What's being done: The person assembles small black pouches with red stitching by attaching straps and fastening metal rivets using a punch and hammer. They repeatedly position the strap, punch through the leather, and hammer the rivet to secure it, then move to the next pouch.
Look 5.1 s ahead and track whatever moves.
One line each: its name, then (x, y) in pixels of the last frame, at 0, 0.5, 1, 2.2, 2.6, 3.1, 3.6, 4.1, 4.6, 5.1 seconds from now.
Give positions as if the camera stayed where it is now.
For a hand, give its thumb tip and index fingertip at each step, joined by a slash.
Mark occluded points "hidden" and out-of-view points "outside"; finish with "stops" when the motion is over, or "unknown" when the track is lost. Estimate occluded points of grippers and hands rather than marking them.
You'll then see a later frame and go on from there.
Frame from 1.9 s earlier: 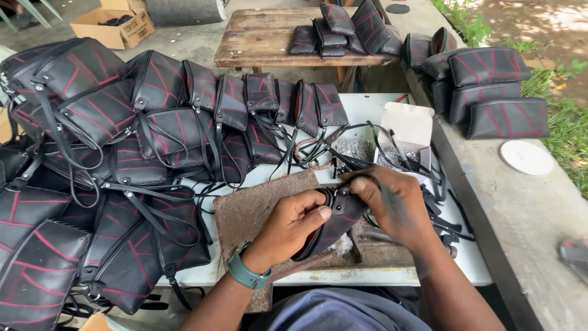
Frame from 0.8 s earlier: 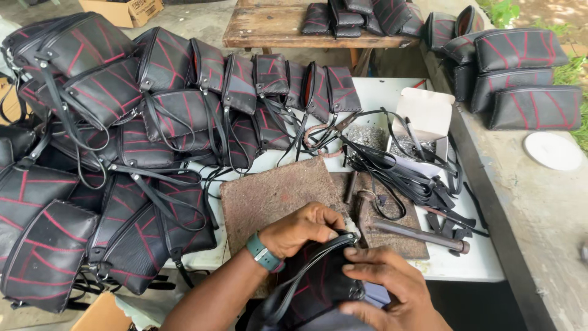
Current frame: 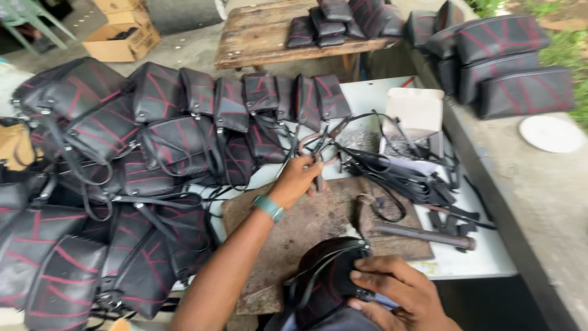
black red-stitched pouch with wrist strap: (329, 279) outside outside (241, 302) (237, 303) (239, 301) (245, 301) (250, 296) stops
metal rivet punch: (318, 173) (254, 199) (259, 200) (206, 275) (224, 236) (222, 264) (237, 270) (234, 284) (243, 279) (239, 279)
metal claw hammer: (406, 232) (406, 232) (406, 232) (406, 232) (406, 232) (406, 232) (406, 232) (389, 209) (374, 159) (372, 165)
left hand: (319, 166)/(322, 172) (260, 202)/(256, 201) (266, 199)/(262, 197) (219, 271)/(220, 270) (237, 240)/(238, 234) (237, 269)/(232, 262) (246, 281)/(241, 259) (242, 284)/(240, 265) stops
right hand: (351, 303)/(356, 275) outside outside/(234, 330) (271, 308)/(248, 299) (264, 310)/(252, 296) (264, 308)/(254, 296) (278, 306)/(266, 290) (377, 210)/(384, 199) (349, 171)/(355, 168) (337, 152)/(336, 141)

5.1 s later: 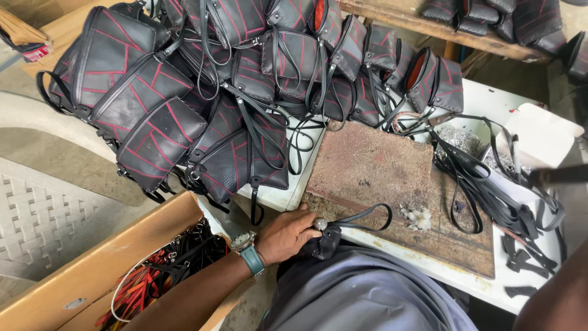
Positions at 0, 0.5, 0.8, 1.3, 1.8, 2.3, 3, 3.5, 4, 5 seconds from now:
black red-stitched pouch with wrist strap: (322, 244) (323, 242) (318, 240) (318, 239) (310, 240) (329, 243) (324, 245) (322, 246) (320, 248) (332, 258)
metal rivet punch: (320, 224) (320, 219) (306, 204) (305, 195) (217, 164) (332, 208) (332, 223) (332, 227) (329, 230) (350, 226)
metal claw hammer: (568, 175) (474, 205) (469, 217) (484, 228) (484, 228) (484, 228) (494, 202) (414, 210) (404, 210) (545, 258)
left hand: (320, 232)/(319, 216) (320, 229)/(312, 216) (314, 213)/(307, 205) (311, 211)/(305, 201) (232, 170)/(223, 170) (336, 220)/(332, 214) (333, 233)/(329, 216) (333, 234)/(332, 216) (331, 236)/(326, 223) (337, 237)/(336, 222)
right hand: (521, 145)/(525, 133) (461, 208)/(468, 194) (456, 224)/(464, 194) (375, 225)/(366, 196) (356, 254)/(335, 230) (373, 255)/(349, 230) (486, 214)/(495, 212) (421, 222)/(428, 213) (411, 220)/(414, 207) (340, 239)/(337, 215)

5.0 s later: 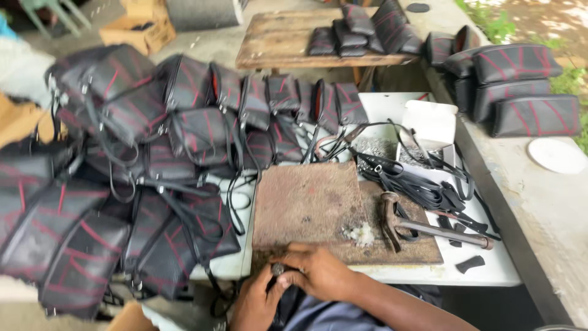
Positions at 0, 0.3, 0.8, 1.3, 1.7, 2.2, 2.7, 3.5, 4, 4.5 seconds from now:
black red-stitched pouch with wrist strap: (289, 302) (282, 293) (278, 306) (304, 258) (343, 194) (343, 189) (345, 204) (351, 211) (393, 238) (264, 77)
metal rivet punch: (277, 271) (299, 220) (306, 213) (313, 206) stops
left hand: (287, 279)/(283, 264) (294, 312)/(290, 278) (278, 313)/(266, 313) (313, 246)/(305, 234) (355, 222)/(338, 178) (350, 217)/(343, 182) (313, 182)/(307, 188) (320, 190)/(316, 191) (352, 261)/(358, 215) (262, 92)/(244, 85)
right hand: (282, 282)/(272, 261) (306, 231)/(301, 216) (313, 221)/(309, 205) (305, 291)/(288, 257) (338, 220)/(335, 207) (356, 216)/(348, 204) (384, 217)/(385, 169) (381, 215)/(385, 187) (424, 230)/(425, 188) (439, 214)/(443, 197)

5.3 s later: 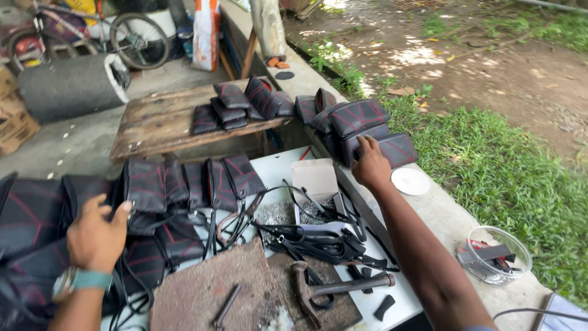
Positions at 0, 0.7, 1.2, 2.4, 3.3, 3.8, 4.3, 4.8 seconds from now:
black red-stitched pouch with red lining: (393, 151) (305, 159) outside outside outside outside outside (120, 298)
clear pen with black cap: (314, 202) (314, 202) (314, 202) hidden hidden (341, 171) (341, 182) (327, 203)
small black leather tab: hidden hidden hidden hidden hidden (322, 181) (318, 192) (298, 209)
left hand: (129, 206)/(103, 200) (160, 222)/(150, 202) (156, 285)/(193, 270) (203, 308)/(173, 305) (212, 308)/(189, 299) outside/(196, 291) outside (153, 313)/(153, 311)
right hand: (355, 162)/(360, 135) (308, 201)/(304, 175) outside (316, 200)/(315, 189) (325, 212)/(322, 202) (324, 180)/(325, 181) (319, 192)/(318, 184) (306, 210)/(308, 208)

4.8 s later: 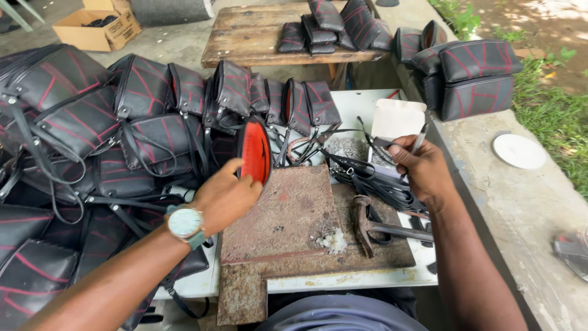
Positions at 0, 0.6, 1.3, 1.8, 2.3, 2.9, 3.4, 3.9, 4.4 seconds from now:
black red-stitched pouch with red lining: (254, 154) (315, 189) (319, 191) (317, 192) (320, 198) (325, 198) stops
clear pen with black cap: (416, 145) (381, 200) (357, 218) (341, 186) (293, 179) (299, 181) (299, 181) (305, 176) (340, 227)
small black leather tab: (385, 144) (355, 180) (330, 198) (323, 202) (315, 205) (321, 207) (320, 207) (319, 206) (315, 198)
left hand: (242, 197)/(242, 196) (299, 189)/(309, 181) (295, 190)/(301, 191) (298, 186)/(312, 183) (299, 186)/(316, 189) (301, 187)/(319, 186) (318, 205)/(323, 195) (317, 205)/(321, 197) (315, 200)/(318, 191)
right hand: (394, 147)/(396, 145) (358, 197)/(363, 185) (334, 215)/(348, 200) (342, 192)/(336, 184) (318, 190)/(307, 170) (323, 193)/(309, 171) (322, 195)/(310, 172) (319, 187)/(312, 165) (319, 221)/(323, 231)

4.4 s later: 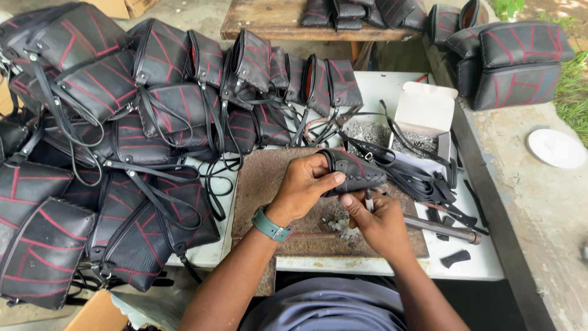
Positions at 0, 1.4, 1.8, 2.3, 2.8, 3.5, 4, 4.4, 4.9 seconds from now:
black red-stitched pouch with red lining: (352, 172) (351, 167) (346, 161) (339, 164) (362, 162) (358, 160) (373, 164) stops
clear pen with black cap: (369, 202) (467, 174) (418, 177) (407, 195) (427, 207) (435, 201) (456, 216) (426, 221) (427, 220)
small black leather tab: (341, 176) (341, 170) (353, 171) (363, 173) (374, 175) (373, 174) (371, 170) stops
left hand: (341, 177)/(344, 169) (341, 171)/(348, 154) (350, 174)/(358, 161) (354, 175)/(357, 166) (372, 177)/(377, 169) (374, 177)/(377, 170) (367, 169)/(368, 165) stops
right hand: (344, 198)/(345, 209) (443, 167)/(422, 149) (380, 180)/(388, 170) (371, 181)/(377, 175) (393, 186)/(402, 182) (392, 186)/(399, 180) (405, 201)/(418, 194) (384, 203)/(396, 196) (383, 201)/(395, 194)

